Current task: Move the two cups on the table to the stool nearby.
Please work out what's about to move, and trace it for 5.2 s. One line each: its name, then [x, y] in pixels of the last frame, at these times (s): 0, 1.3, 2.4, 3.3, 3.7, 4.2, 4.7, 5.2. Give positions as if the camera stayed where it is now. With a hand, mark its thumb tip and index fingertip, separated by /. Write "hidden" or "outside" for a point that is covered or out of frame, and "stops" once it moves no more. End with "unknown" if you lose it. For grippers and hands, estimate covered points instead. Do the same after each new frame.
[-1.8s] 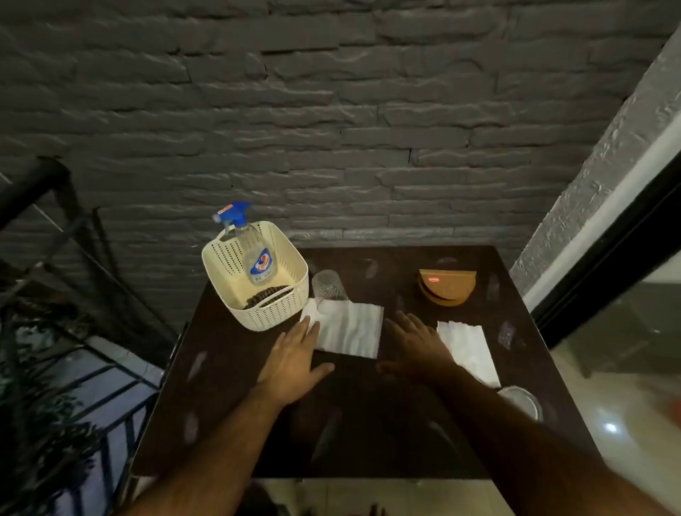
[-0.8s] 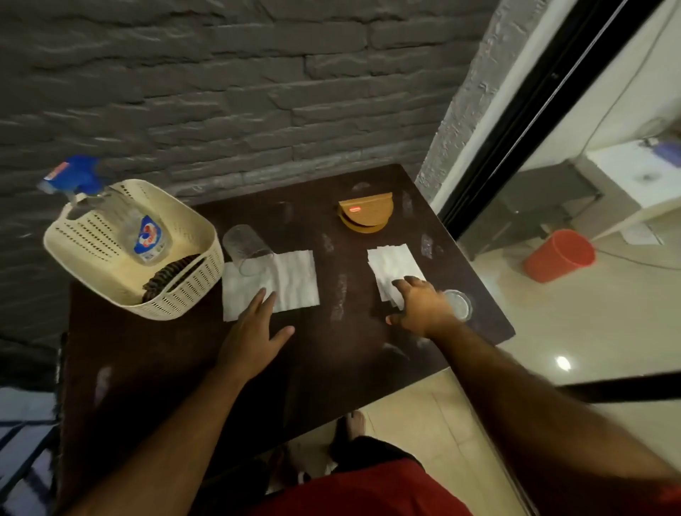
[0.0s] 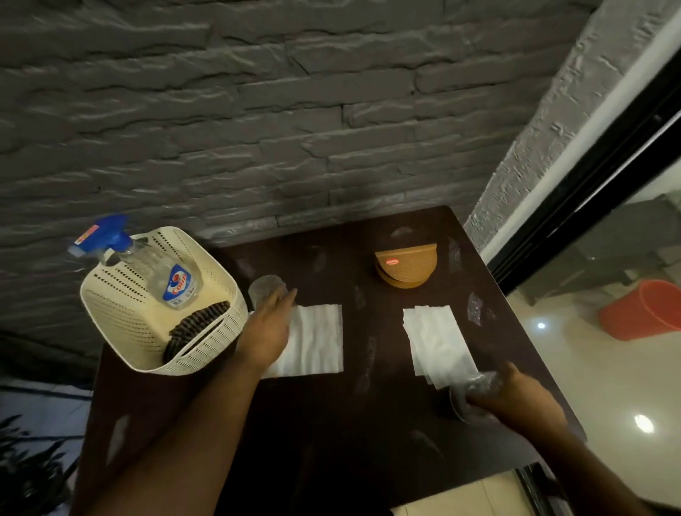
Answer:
clear drinking glass: [267, 293] [298, 286] outside outside outside outside outside hidden
clear drinking glass: [476, 399] [377, 278] outside outside outside outside outside hidden
left hand: [282, 321]/[293, 286] [317, 304]/[281, 279] outside outside outside outside outside [263, 347]/[231, 315]
right hand: [464, 395]/[492, 379] [385, 282]/[386, 281] outside outside outside outside outside/[32, 480] [317, 328]/[325, 281]

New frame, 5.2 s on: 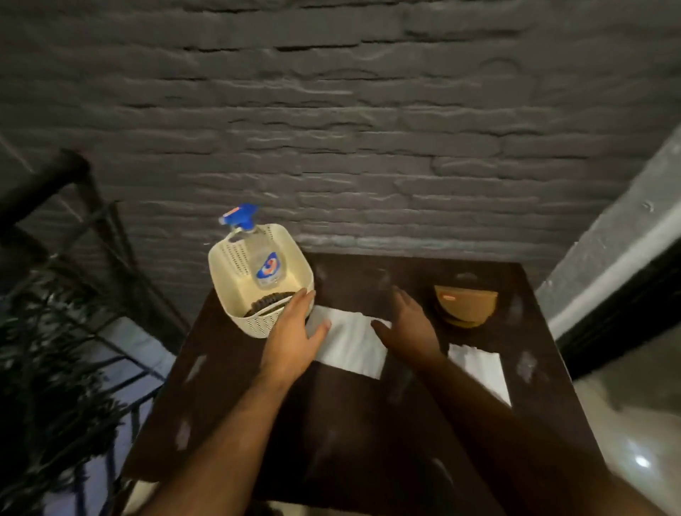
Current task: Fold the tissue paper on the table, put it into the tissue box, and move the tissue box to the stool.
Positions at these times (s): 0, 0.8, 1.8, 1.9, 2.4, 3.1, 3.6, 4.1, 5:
large white tissue sheet: [349, 342] [349, 342] [356, 359] [357, 356] [353, 355] [353, 355] [340, 361] [338, 359] [351, 350]
small stack of folded white tissues: [483, 370] [483, 370] [478, 386] [476, 386] [436, 345] [408, 331] [377, 346] [376, 351] [375, 341]
left hand: [328, 317]/[311, 288] [324, 343]/[308, 335] [328, 361]/[310, 357] [334, 353]/[319, 348] [420, 336]/[426, 348] [405, 356]/[404, 351] [324, 362]/[305, 365] [323, 363]/[318, 365] [348, 351]/[346, 333]
right hand: [371, 320]/[387, 287] [400, 382]/[415, 368] [490, 397]/[507, 397] [488, 400]/[502, 399] [444, 348]/[442, 337] [394, 336]/[394, 344] [380, 342]/[382, 343] [380, 346]/[390, 343] [365, 364]/[368, 348]

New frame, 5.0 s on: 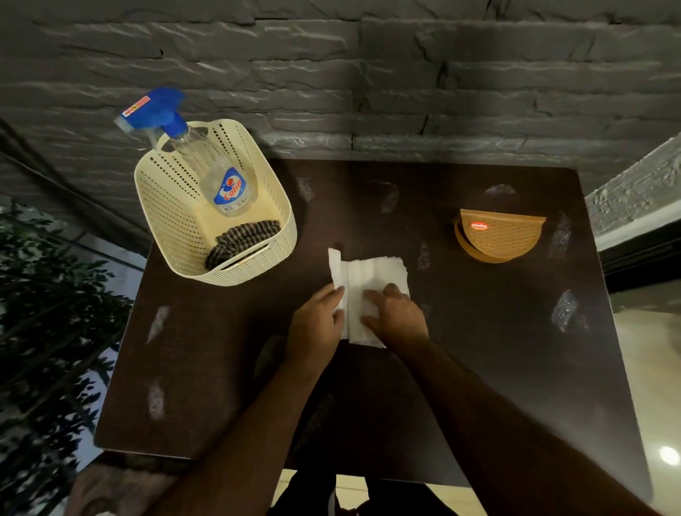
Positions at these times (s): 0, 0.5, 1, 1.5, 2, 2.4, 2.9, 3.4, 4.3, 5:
large white tissue sheet: [345, 295] [371, 274] [378, 302] [380, 301] [394, 304] [377, 333] [396, 350] [396, 350] [382, 336] [395, 335]
brown semicircular tissue holder: [500, 235] [500, 235] [500, 235] [500, 235] [500, 235] [500, 235] [493, 234] [489, 242] [462, 280] [462, 280]
left hand: [341, 307]/[338, 282] [396, 301]/[399, 282] [366, 301]/[366, 286] [373, 296]/[362, 293] [385, 308]/[381, 295] [344, 313]/[333, 310] [450, 250]/[465, 214] [474, 237]/[477, 232] [380, 315]/[362, 287] [388, 330]/[403, 283]
right hand: [363, 316]/[367, 294] [401, 296]/[392, 292] [384, 288]/[400, 291] [391, 285]/[405, 284] [405, 302]/[407, 294] [451, 277]/[455, 271] [506, 258]/[502, 218] [504, 242]/[498, 234] [397, 345]/[416, 319] [404, 359]/[404, 342]

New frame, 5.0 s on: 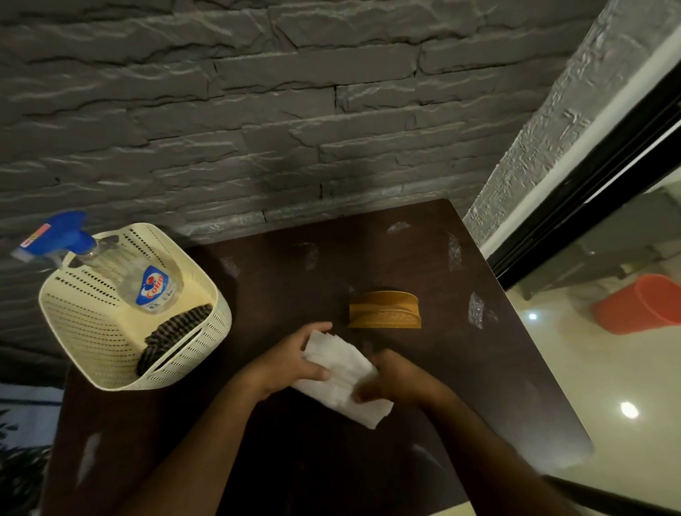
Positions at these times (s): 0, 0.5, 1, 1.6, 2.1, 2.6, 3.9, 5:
large white tissue sheet: [343, 378] [388, 279] [384, 302] [392, 296] [391, 303] [388, 303] [396, 302] [316, 328]
brown semicircular tissue holder: [385, 310] [385, 310] [387, 318] [394, 315] [390, 316] [389, 316] [396, 315] [321, 344]
left hand: [333, 376]/[336, 327] [374, 280]/[373, 271] [366, 301]/[365, 302] [388, 302]/[375, 296] [371, 298]/[377, 286] [369, 296]/[366, 291] [362, 293]/[363, 283] [293, 348]/[284, 314]
right hand: [356, 398]/[352, 382] [411, 281]/[408, 280] [408, 306]/[402, 304] [404, 297]/[409, 300] [410, 299]/[404, 295] [401, 302]/[409, 296] [420, 297]/[418, 292] [338, 328]/[320, 302]

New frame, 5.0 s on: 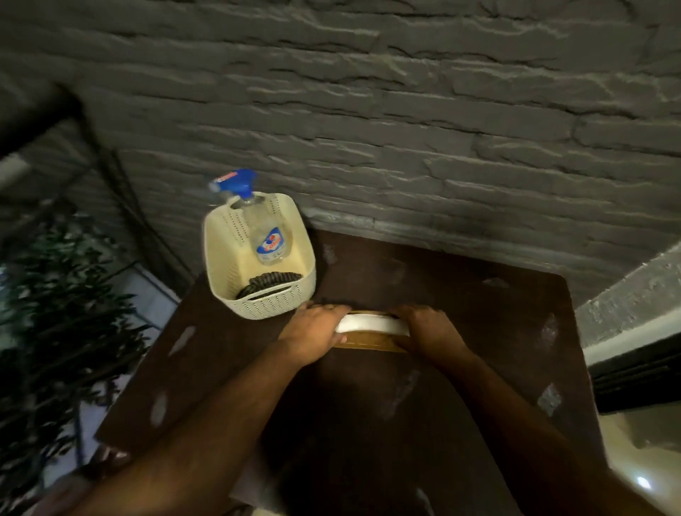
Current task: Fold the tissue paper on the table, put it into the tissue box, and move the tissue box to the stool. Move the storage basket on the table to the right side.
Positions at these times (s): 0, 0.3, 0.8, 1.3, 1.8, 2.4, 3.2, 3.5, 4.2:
large white tissue sheet: [372, 323] [213, 359] outside outside outside outside hidden hidden hidden
brown semicircular tissue holder: [371, 339] [216, 377] outside outside outside outside hidden hidden hidden
clear spray cleaner bottle with blue trigger: [261, 225] [261, 225] [261, 225] [261, 225] [261, 225] [261, 225] [255, 224] [257, 224] [250, 215]
left hand: [346, 336]/[351, 305] [211, 374]/[215, 340] outside outside outside outside/[33, 491] [224, 284]/[216, 267] [218, 275]/[207, 265] [219, 276]/[206, 253]
right hand: [391, 337]/[385, 309] [252, 361]/[245, 333] outside outside outside [52, 510]/[43, 484] [291, 298]/[300, 292] [292, 272]/[307, 260] [238, 218]/[263, 193]

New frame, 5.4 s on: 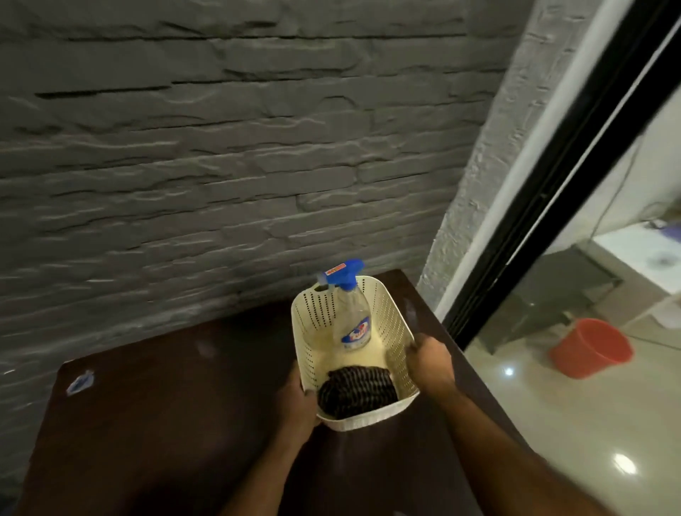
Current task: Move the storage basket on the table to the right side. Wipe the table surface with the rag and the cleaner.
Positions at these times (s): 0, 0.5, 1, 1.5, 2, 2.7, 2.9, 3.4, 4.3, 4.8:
cream perforated storage basket: [354, 353] [431, 352] [444, 350] stops
clear spray cleaner bottle with blue trigger: [350, 311] [428, 312] [439, 311] stops
dark checked rag: [358, 390] [430, 390] [426, 391] [428, 379] [399, 351] [391, 354] [387, 351] [336, 318] [312, 358] [322, 380]
left hand: [312, 392]/[307, 355] [399, 391]/[381, 358] [407, 349]/[396, 324] [399, 347]/[389, 331] [355, 327]/[387, 333] [377, 331]/[384, 343] [363, 309]/[369, 329] [324, 288]/[339, 298] [300, 348]/[320, 349] [285, 358]/[323, 352]
right hand: [411, 348]/[408, 352] [479, 348]/[473, 352] [429, 377]/[427, 355] [440, 368]/[429, 357] [423, 338]/[415, 327] [402, 321]/[378, 333] [394, 331]/[370, 336] [383, 315]/[389, 317] [322, 386]/[304, 358] [438, 313]/[458, 281]

